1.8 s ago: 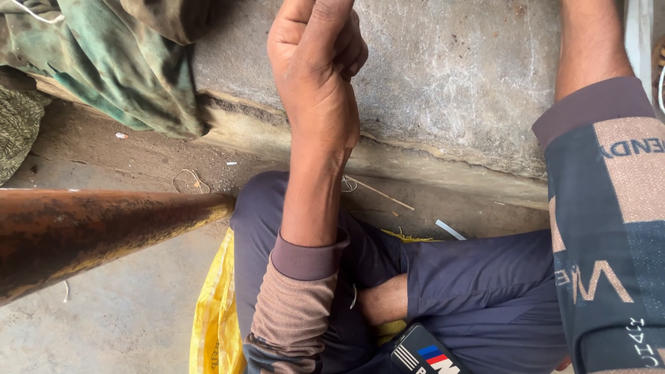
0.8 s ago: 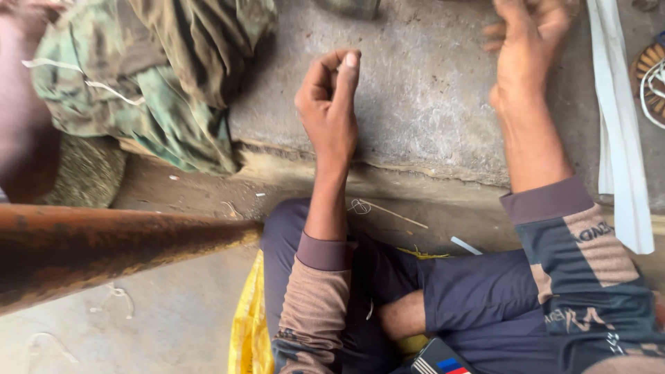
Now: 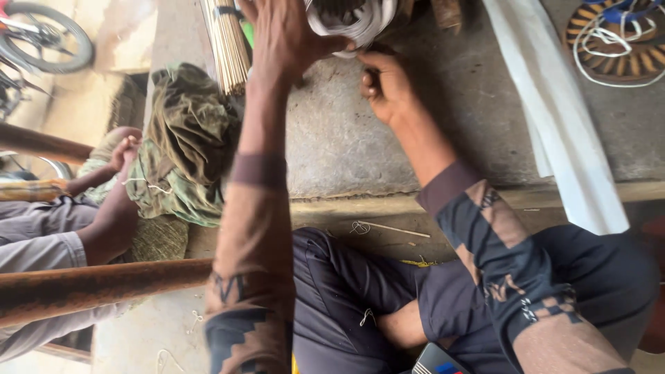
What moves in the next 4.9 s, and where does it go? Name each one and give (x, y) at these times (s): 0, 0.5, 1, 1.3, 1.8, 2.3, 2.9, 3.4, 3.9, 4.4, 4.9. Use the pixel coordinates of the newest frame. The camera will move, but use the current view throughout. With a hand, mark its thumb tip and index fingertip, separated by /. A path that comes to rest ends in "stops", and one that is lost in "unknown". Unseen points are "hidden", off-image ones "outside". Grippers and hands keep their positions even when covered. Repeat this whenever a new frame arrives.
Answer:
right hand: (364, 53)/(366, 50) (353, 44)/(354, 50) (346, 48)/(357, 43) (334, 56)/(341, 44) (344, 53)/(350, 42) (343, 38)/(347, 28) (350, 42)/(359, 35) (372, 27)/(386, 19) (373, 26)/(395, 30) (364, 40)/(380, 25) (358, 35)/(358, 22)

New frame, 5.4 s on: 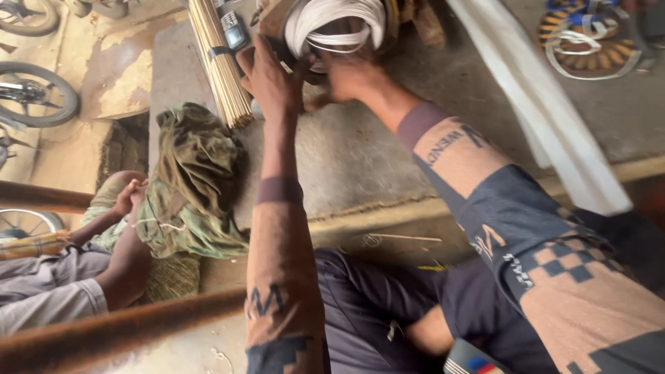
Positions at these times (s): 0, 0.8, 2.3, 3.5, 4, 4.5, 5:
left hand: (314, 55)/(261, 26) (318, 61)/(264, 29) (325, 54)/(267, 27) (332, 73)/(326, 52) (340, 63)/(323, 50) (339, 65)/(321, 50) (328, 56)/(316, 54)
right hand: (310, 109)/(315, 39) (315, 121)/(321, 56) (359, 46)/(341, 40) (335, 88)/(344, 54) (341, 65)/(343, 61) (342, 75)/(350, 71) (338, 59)/(344, 58)

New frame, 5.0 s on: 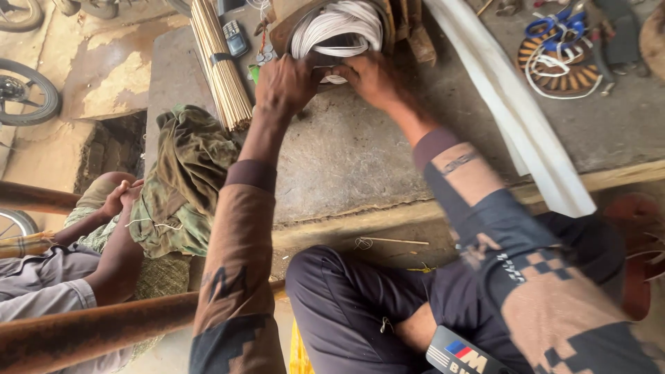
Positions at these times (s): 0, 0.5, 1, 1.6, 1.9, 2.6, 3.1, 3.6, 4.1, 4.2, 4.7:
left hand: (326, 68)/(315, 66) (319, 59)/(298, 36) (316, 79)/(269, 28) (312, 58)/(267, 42) (312, 58)/(271, 51) (327, 131)/(302, 112) (342, 208)/(332, 193) (337, 84)/(328, 60) (326, 67)/(322, 55) (324, 64)/(317, 52) (325, 67)/(258, 14)
right hand: (336, 72)/(340, 71) (343, 77)/(345, 55) (312, 125)/(322, 52) (315, 124)/(311, 75) (316, 119)/(315, 66) (342, 92)/(355, 56) (328, 98)/(336, 71) (334, 84)/(343, 76) (334, 71)/(338, 64) (331, 69)/(337, 62) (328, 49)/(326, 43)

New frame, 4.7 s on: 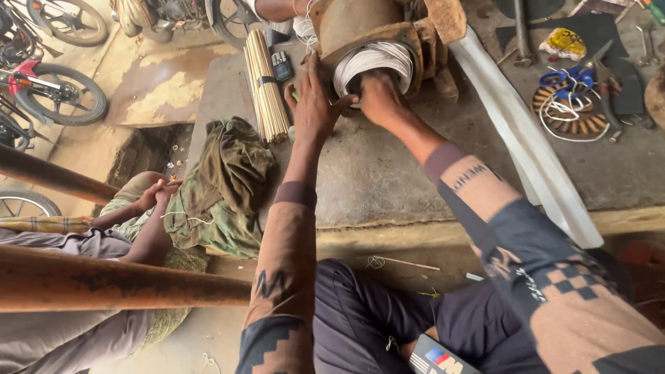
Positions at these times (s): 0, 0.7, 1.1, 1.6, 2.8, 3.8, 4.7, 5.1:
mallet with green handle: (305, 116) (305, 116) (305, 116) (299, 132) (399, 93) (426, 110) (383, 110) (387, 112)
left hand: (359, 96)/(309, 48) (354, 66)/(308, 55) (332, 57)/(313, 59) (296, 124)/(289, 122) (359, 181)/(355, 184) (356, 182)/(353, 188) (340, 202)/(346, 208) (343, 202)/(347, 208)
right hand: (362, 82)/(361, 77) (350, 84)/(351, 75) (358, 91)/(358, 90) (413, 214)/(409, 206) (409, 111)/(420, 115) (448, 120)/(430, 133) (399, 113)/(372, 125) (396, 120)/(381, 137)

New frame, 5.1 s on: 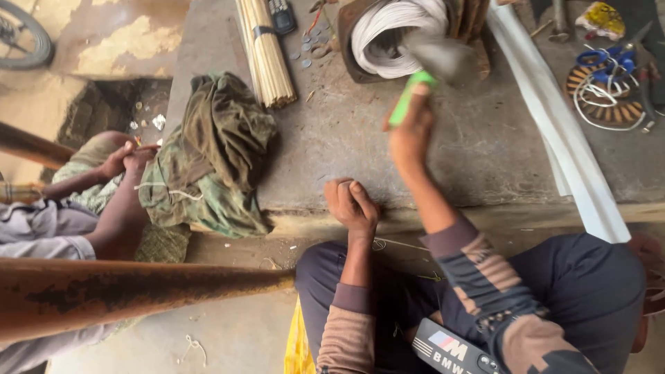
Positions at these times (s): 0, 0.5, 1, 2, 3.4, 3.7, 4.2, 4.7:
mallet with green handle: (423, 79) (436, 94) (427, 58) (413, 98) (447, 81) (448, 53) (403, 70) (503, 44)
left hand: (355, 181)/(358, 187) (358, 178)/(362, 182) (360, 175)/(363, 182) (361, 175)/(364, 186) (366, 172)/(365, 188) stops
right hand: (421, 91)/(397, 109) (402, 108)/(411, 106) (415, 80)/(429, 87) (423, 110)/(438, 95) (472, 89)/(503, 69) (469, 80)/(504, 63) (441, 81)/(458, 59) (500, 63)/(491, 69)

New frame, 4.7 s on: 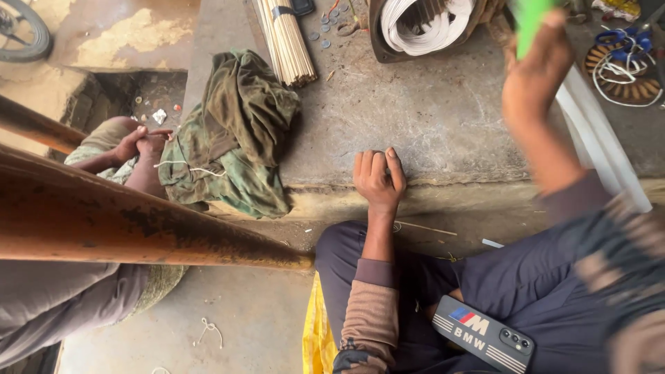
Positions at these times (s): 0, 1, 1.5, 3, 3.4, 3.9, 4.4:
mallet with green handle: (533, 16) (411, 108) (483, 89) (445, 38) (451, 54) (440, 41) (456, 63)
left hand: (387, 150)/(387, 164) (373, 158)/(379, 170) (379, 154)/(381, 169) (386, 150)/(385, 168) (387, 151)/(385, 170) (388, 150)/(386, 169) (384, 154)/(382, 173)
right hand: (526, 37)/(513, 47) (413, 97)/(426, 78) (487, 61)/(501, 58) (453, 70)/(472, 57) (445, 71)/(457, 58) (428, 65)/(432, 82) (445, 52)/(435, 62)

